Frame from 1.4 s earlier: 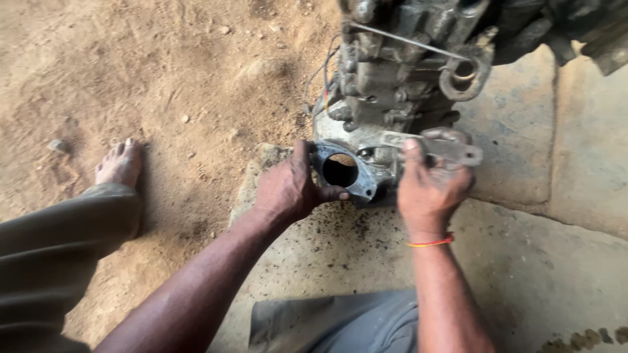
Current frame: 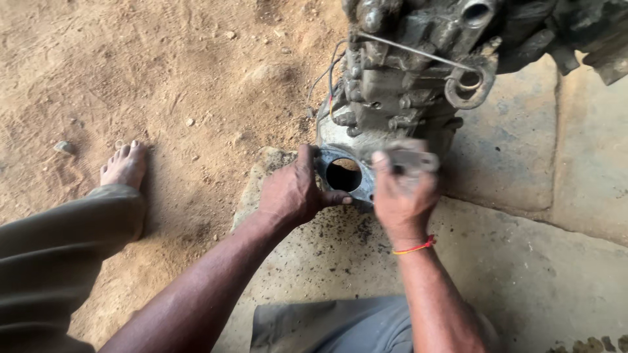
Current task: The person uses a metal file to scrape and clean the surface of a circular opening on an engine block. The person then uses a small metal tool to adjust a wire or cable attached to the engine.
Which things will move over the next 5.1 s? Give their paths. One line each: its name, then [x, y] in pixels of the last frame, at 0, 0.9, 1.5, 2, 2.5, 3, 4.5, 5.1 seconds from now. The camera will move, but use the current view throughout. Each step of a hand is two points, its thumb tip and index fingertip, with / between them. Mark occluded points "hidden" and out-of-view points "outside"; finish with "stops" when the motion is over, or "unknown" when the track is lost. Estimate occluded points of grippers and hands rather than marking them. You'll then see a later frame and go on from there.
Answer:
flat metal file: [400, 160] [439, 149] [439, 160] [424, 161] [444, 160] [423, 160] [396, 194] [393, 200]
left hand: [351, 202]/[313, 154] [356, 208]/[311, 137] [338, 182]/[314, 153] [350, 218]/[309, 147] [352, 210]/[313, 144] [356, 202]/[315, 143] [357, 180]/[346, 199] [366, 179]/[371, 192]
right hand: [379, 151]/[396, 151] [422, 143]/[432, 141] [423, 156]/[429, 155] [419, 154]/[420, 155] [427, 156]/[435, 153] [409, 156]/[422, 152] [382, 191]/[388, 184] [410, 199]/[396, 193]

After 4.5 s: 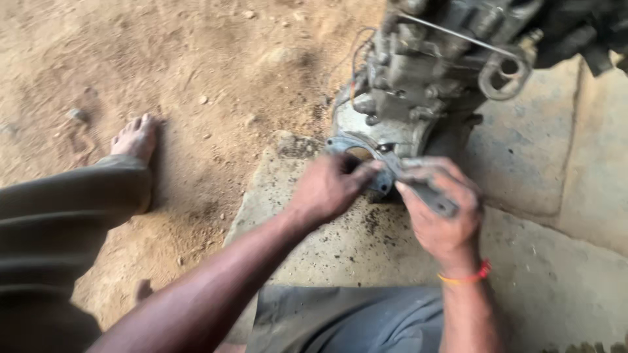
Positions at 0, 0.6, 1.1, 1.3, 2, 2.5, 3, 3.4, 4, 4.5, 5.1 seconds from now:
flat metal file: [416, 184] [407, 193] [397, 202] [397, 202] [401, 202] [388, 186] [393, 192] [386, 176] [376, 193] [369, 179] [370, 171]
left hand: [375, 169]/[361, 188] [382, 171]/[386, 183] [385, 168]/[385, 184] [389, 165]/[390, 180] [391, 171]/[389, 191] [387, 153]/[392, 170] [397, 165]/[389, 180] [388, 162]/[387, 180] [385, 158]/[380, 169] [369, 170]/[362, 178] [372, 163]/[374, 167]
right hand: [403, 181]/[409, 175] [425, 194]/[411, 186] [397, 194]/[392, 187] [396, 195]/[398, 184] [403, 186]/[395, 193] [392, 178]/[389, 174] [394, 178]/[390, 164] [381, 186]/[388, 164] [387, 180]/[394, 157] [442, 160]/[445, 154] [443, 145]/[447, 139]

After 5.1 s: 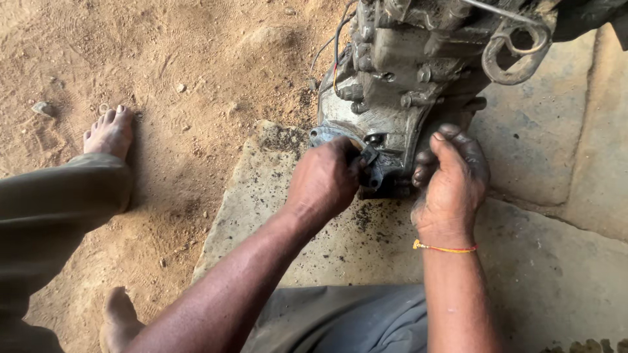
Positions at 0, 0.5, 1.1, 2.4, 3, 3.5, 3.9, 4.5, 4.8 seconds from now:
flat metal file: [357, 167] [358, 165] [355, 160] [399, 175] [397, 179] [394, 174] [407, 177] [401, 172] [402, 174]
left hand: [359, 157]/[361, 161] [361, 155]/[358, 162] [355, 151]/[356, 158] [332, 179]/[336, 147] [333, 187]/[332, 147] [332, 186]/[332, 150] stops
right hand: [438, 136]/[443, 130] [435, 137]/[441, 130] [431, 135]/[435, 132] [390, 180]/[392, 141] [386, 177]/[393, 134] [391, 184]/[395, 143] [400, 178]/[406, 136] [396, 180]/[401, 136] [398, 175]/[401, 138]

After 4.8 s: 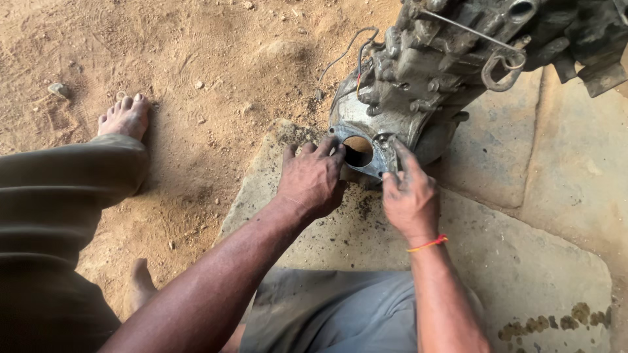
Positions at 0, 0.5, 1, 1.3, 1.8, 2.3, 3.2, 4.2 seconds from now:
flat metal file: [395, 172] [396, 172] [396, 171] [392, 171] [398, 178] [388, 181] [386, 183] [393, 183]
right hand: [393, 172]/[396, 142] [392, 175]/[395, 138] [393, 178]/[398, 148] [388, 177]/[396, 149] [394, 182]/[398, 155] [382, 183]/[387, 163] [384, 193]/[387, 166] [388, 185]/[393, 162]

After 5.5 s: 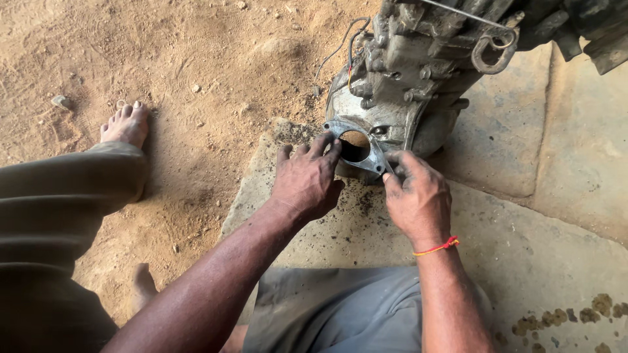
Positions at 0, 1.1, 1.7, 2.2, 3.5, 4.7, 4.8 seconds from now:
flat metal file: [391, 173] [369, 152] [348, 156] [330, 137] [391, 158] stops
left hand: [336, 184]/[336, 141] [319, 167]/[288, 138] [304, 158]/[290, 133] [299, 158]/[288, 138] [338, 159]/[321, 118] [317, 184]/[341, 133] [311, 190]/[333, 136]
right hand: [387, 174]/[390, 156] [359, 151]/[365, 141] [333, 161]/[335, 152] [334, 155]/[331, 136] [381, 156]/[382, 149] [385, 165]/[380, 173] [389, 167]/[381, 176]

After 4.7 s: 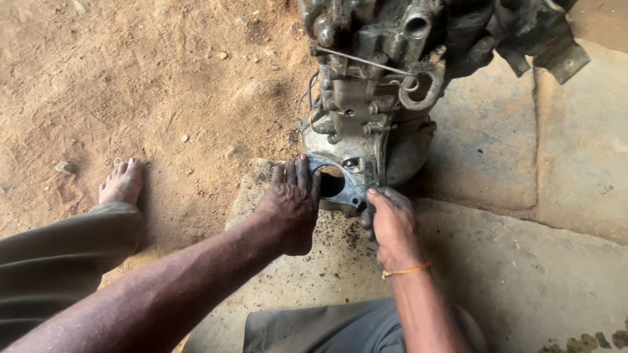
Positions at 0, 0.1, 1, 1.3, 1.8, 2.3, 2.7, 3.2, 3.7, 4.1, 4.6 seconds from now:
flat metal file: [372, 188] [374, 187] [359, 161] [346, 184] [384, 164] [388, 154] [386, 184] [419, 197] [396, 182] [393, 173] [400, 172]
left hand: [299, 220]/[319, 166] [295, 225]/[312, 169] [299, 232]/[323, 180] [337, 218]/[330, 191] [348, 217]/[330, 199] [353, 165]/[332, 160] [356, 170]/[335, 163] [354, 171]/[339, 165] stops
right hand: [369, 191]/[366, 199] [374, 193]/[367, 202] [359, 170]/[350, 176] [339, 184]/[339, 187] [381, 168]/[388, 141] [388, 155]/[395, 126] [389, 166]/[384, 150] [390, 166]/[392, 173] [382, 159]/[392, 150] [383, 152]/[391, 136] [386, 147]/[390, 132]

